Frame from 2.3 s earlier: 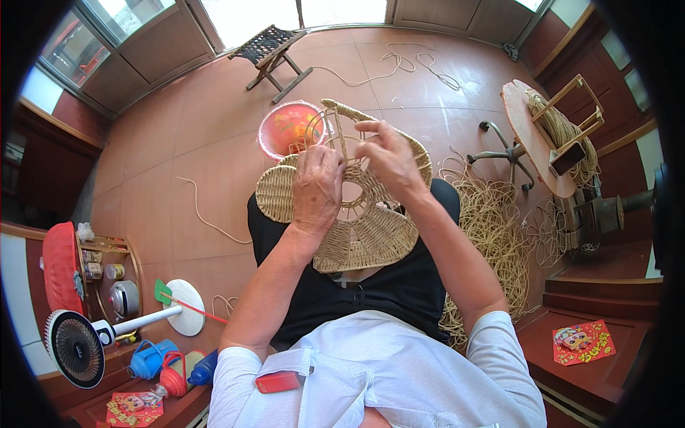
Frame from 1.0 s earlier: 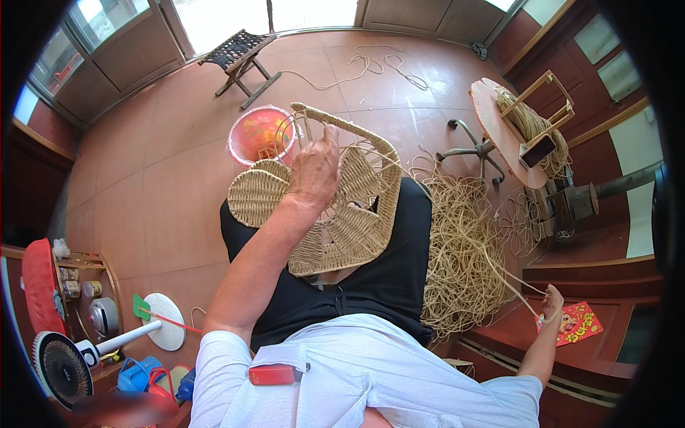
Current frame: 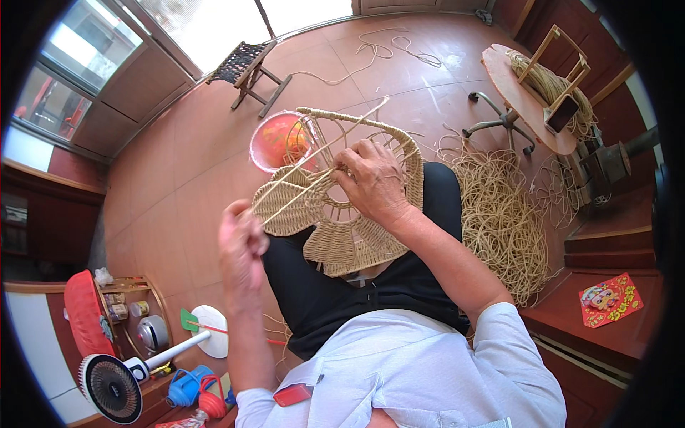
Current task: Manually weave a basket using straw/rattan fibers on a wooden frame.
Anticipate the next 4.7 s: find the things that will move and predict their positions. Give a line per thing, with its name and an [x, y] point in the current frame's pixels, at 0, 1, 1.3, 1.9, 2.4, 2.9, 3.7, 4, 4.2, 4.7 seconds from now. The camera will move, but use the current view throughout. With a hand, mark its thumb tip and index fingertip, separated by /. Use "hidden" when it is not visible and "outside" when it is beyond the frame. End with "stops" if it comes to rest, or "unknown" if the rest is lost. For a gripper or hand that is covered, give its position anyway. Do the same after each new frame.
long straw weaving strand: [305, 164] [300, 217] [323, 205] [366, 166] [304, 164] [343, 157] [282, 185] [261, 195] [260, 191] [227, 219]
left hand: [242, 213]/[241, 203] [212, 318]/[212, 315] [304, 251]/[300, 235] [336, 145]/[334, 136] [266, 167]/[265, 162] [291, 91]/[289, 86] [250, 193]/[244, 180] [226, 215]/[221, 206] [222, 208]/[224, 202] [165, 248]/[163, 244]
right hand: [339, 173]/[342, 162] [353, 154]/[359, 148] [352, 155]/[357, 152] [347, 165]/[348, 154] [338, 172]/[336, 161] [330, 194]/[332, 158] [317, 178]/[317, 167] [302, 183]/[305, 176] [305, 183]/[307, 176] [309, 182]/[309, 169]

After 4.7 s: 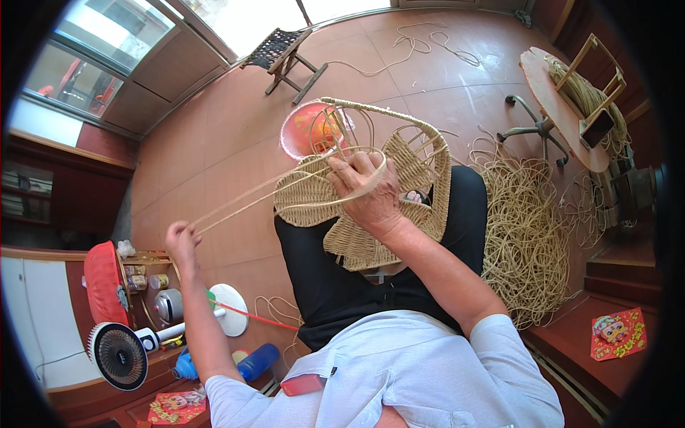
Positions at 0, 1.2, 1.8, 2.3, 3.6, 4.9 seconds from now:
long straw weaving strand: [252, 203] [222, 224] [287, 185] [304, 151] [343, 120] [416, 147]
left hand: [187, 228]/[185, 224] [118, 265]/[116, 263] [280, 217]/[282, 208] [298, 151]/[296, 132] [353, 147]/[348, 145] [377, 175]/[378, 167]
right hand: [333, 175]/[334, 162] [328, 161]/[312, 129] [332, 160]/[311, 128] [326, 158]/[312, 123] [355, 107]/[350, 96] [458, 146]/[469, 137]

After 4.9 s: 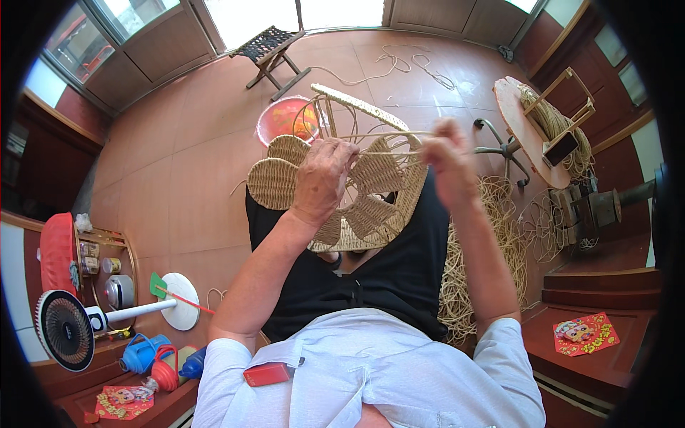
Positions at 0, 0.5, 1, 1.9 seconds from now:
long straw weaving strand: [391, 135] [496, 205] [449, 235] [310, 135]
left hand: [351, 157]/[353, 150] [356, 143]/[349, 135] [357, 137]/[355, 125] [304, 134]/[304, 125]
right hand: [429, 137]/[439, 131] [608, 268]/[606, 277] [543, 262]/[542, 266] [343, 169]/[332, 144]

